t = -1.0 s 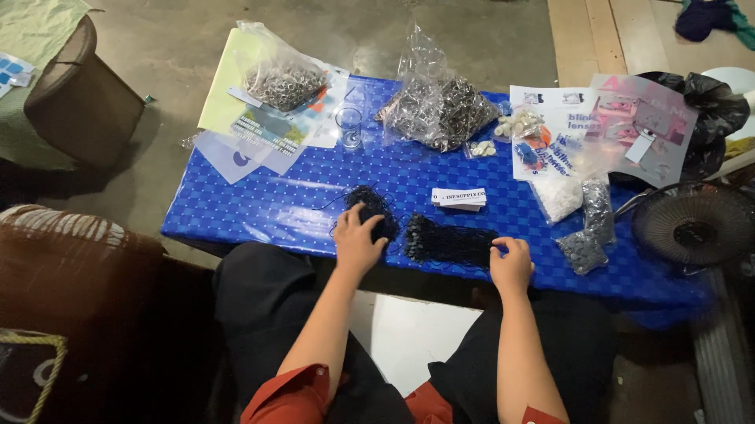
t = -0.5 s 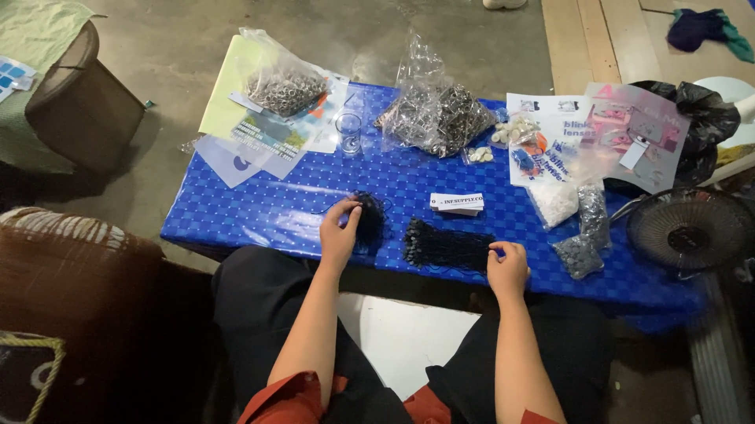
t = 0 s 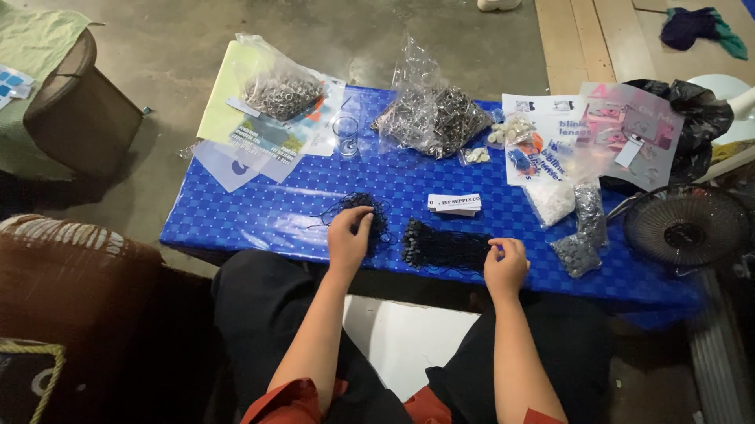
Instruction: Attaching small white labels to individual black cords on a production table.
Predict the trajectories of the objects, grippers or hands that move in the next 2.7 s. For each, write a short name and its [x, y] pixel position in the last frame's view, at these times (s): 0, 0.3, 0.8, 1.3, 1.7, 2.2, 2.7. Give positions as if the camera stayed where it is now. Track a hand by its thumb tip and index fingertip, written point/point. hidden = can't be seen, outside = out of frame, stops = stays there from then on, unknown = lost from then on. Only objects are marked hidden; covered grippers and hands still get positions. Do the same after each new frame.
left hand: [370, 215]/[373, 210] [382, 222]/[386, 218] [360, 222]/[366, 217] [365, 218]/[362, 217] [361, 223]/[365, 219] [376, 227]/[378, 222] [406, 257]/[412, 253]
right hand: [495, 250]/[489, 246] [487, 249]/[479, 246] [484, 249]/[475, 246] [483, 248]/[475, 245] [480, 248]/[472, 245] [458, 250]/[451, 247] [408, 257]/[403, 254]

